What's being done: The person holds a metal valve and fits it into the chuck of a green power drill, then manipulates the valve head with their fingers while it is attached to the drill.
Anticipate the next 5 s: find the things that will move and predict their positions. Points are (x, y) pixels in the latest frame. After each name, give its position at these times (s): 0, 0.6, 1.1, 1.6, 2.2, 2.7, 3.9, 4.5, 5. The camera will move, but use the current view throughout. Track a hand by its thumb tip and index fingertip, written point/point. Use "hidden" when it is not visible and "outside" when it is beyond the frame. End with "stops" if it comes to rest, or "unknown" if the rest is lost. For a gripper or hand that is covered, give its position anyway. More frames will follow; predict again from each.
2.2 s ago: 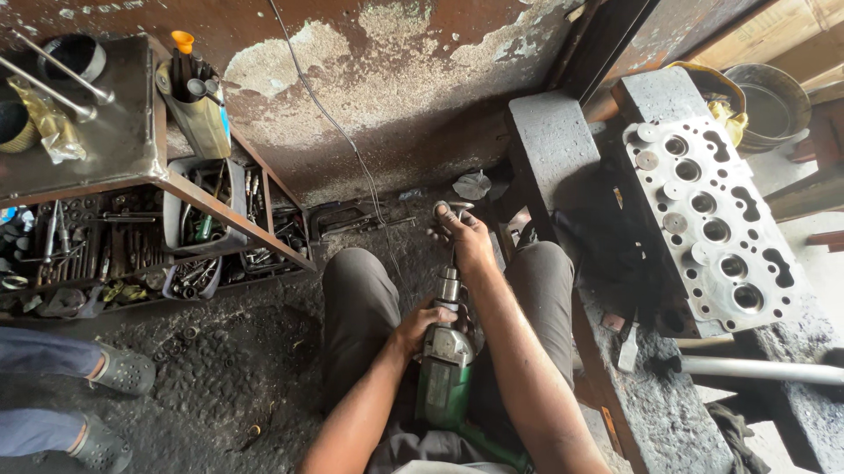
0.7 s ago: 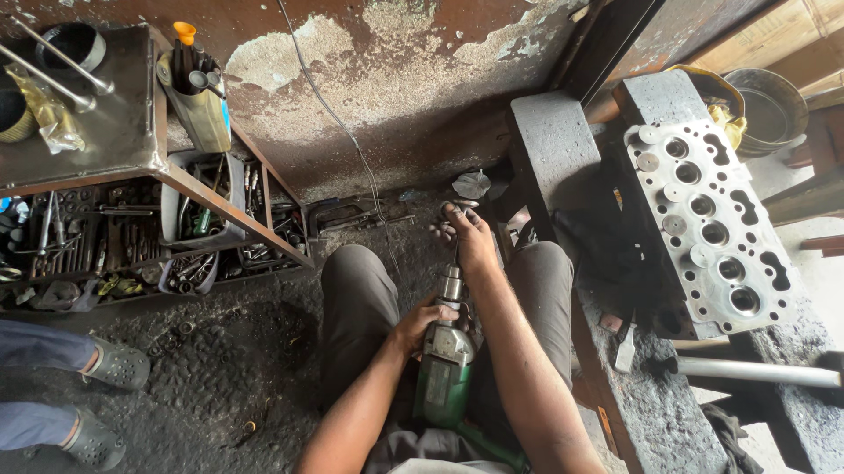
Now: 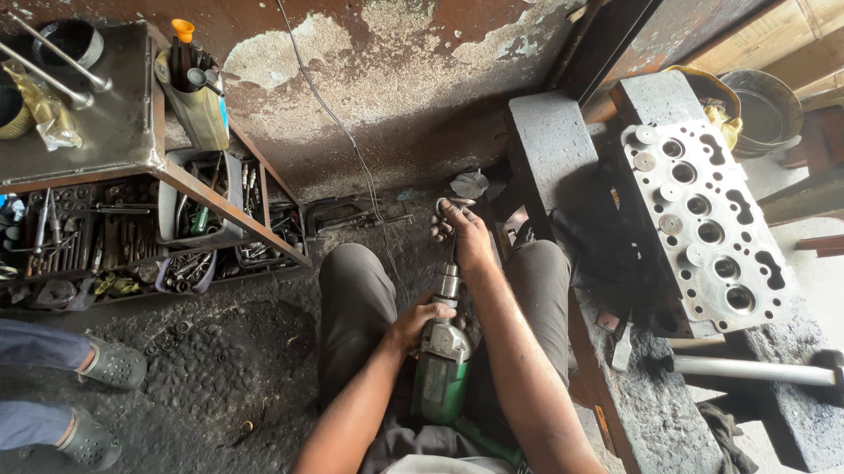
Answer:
right hand: (446, 201)/(440, 209) (447, 204)/(440, 206) (448, 204)/(440, 208) (448, 205)/(441, 208) (445, 201)/(439, 205) (438, 201)/(431, 204) (446, 201)/(440, 205) (434, 206)/(425, 197) (439, 208)/(442, 194)

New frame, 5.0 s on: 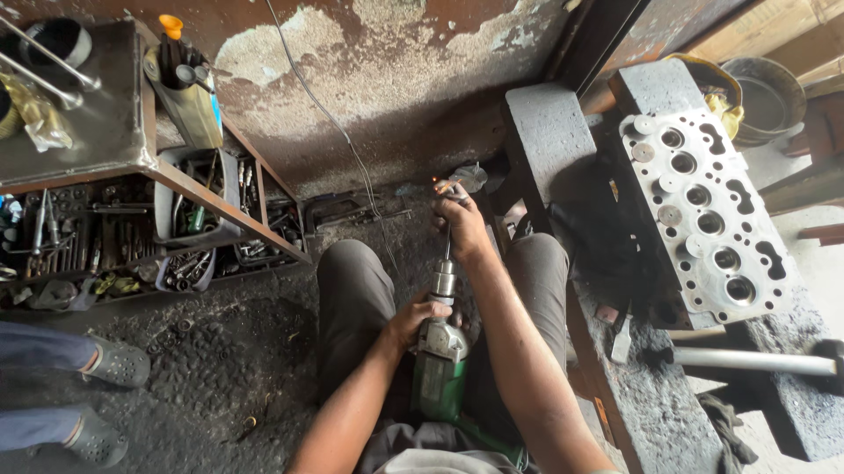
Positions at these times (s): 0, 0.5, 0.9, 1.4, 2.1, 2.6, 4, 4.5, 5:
right hand: (437, 205)/(439, 190) (440, 206)/(441, 204) (441, 207)/(441, 192) (441, 206)/(441, 193) (433, 200)/(425, 205) (437, 201)/(432, 206) stops

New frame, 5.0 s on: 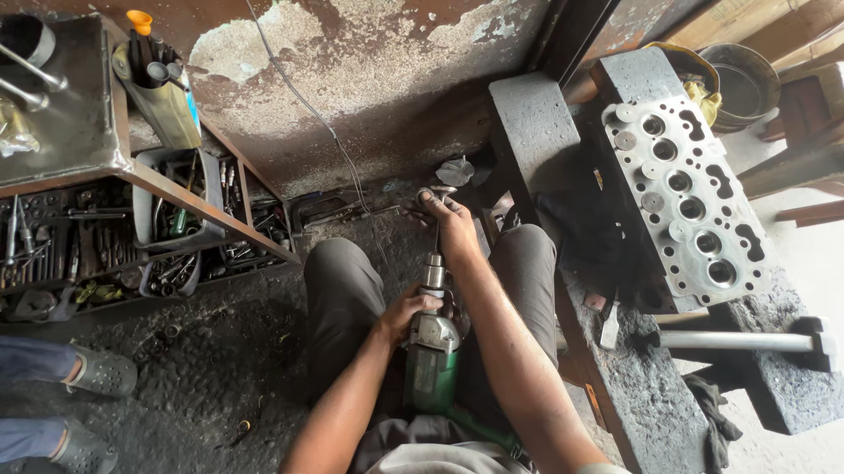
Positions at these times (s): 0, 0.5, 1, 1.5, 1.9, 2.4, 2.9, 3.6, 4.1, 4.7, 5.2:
green power drill: (431, 354) (433, 354) (432, 354) (433, 354) (433, 354) (433, 354) (431, 352) (448, 346) (448, 345) (434, 349) (433, 350)
small reddish sandpaper piece: (593, 302) (593, 302) (593, 302) (593, 302) (593, 302) (593, 302) (593, 302) hidden hidden (459, 206) (450, 200)
left hand: (439, 304)/(449, 292) (438, 303)/(445, 290) (437, 304)/(445, 288) (439, 304)/(447, 291) (438, 303)/(445, 289) (437, 303)/(451, 292) (432, 303)/(442, 292) (436, 275)/(454, 270) (443, 282)/(459, 269) (435, 285)/(453, 285) (435, 289)/(451, 288)
right hand: (427, 192)/(418, 196) (430, 192)/(423, 196) (429, 192)/(421, 194) (430, 191)/(422, 193) (431, 195)/(428, 193) (429, 192)/(422, 193) (422, 194)/(414, 191) (590, 285)/(607, 261) (609, 315)/(616, 292) (450, 205)/(445, 200) (453, 211)/(452, 198)

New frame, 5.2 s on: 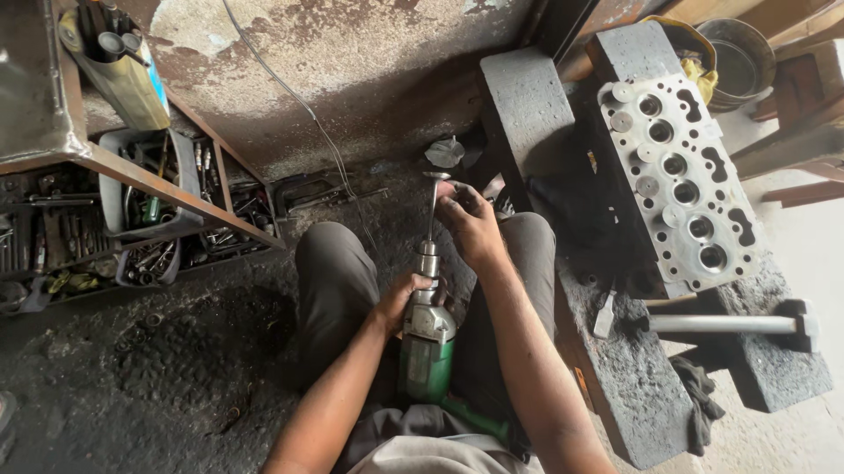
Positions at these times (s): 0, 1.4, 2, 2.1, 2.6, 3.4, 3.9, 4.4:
right hand: (447, 201)/(446, 188) (456, 191)/(437, 191) (464, 191)/(447, 192) (462, 191)/(447, 191) (463, 187)/(447, 190) (445, 194)/(427, 194) (452, 191)/(437, 192) (441, 190)/(434, 207)

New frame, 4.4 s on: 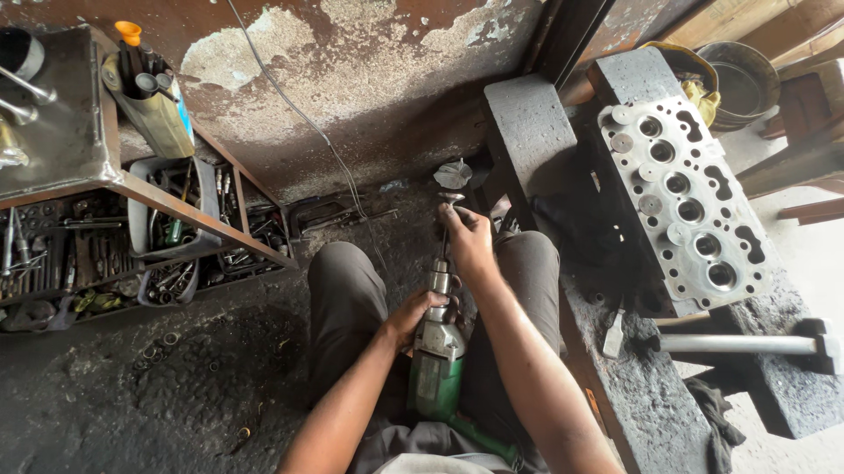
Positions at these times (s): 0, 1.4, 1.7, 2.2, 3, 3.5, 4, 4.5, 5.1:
right hand: (444, 205)/(438, 222) (455, 194)/(434, 204) (442, 197)/(433, 216) (447, 191)/(429, 208) (438, 192)/(430, 210) (449, 190)/(425, 200) (438, 191)/(432, 215) (443, 191)/(425, 207) (446, 190)/(434, 206)

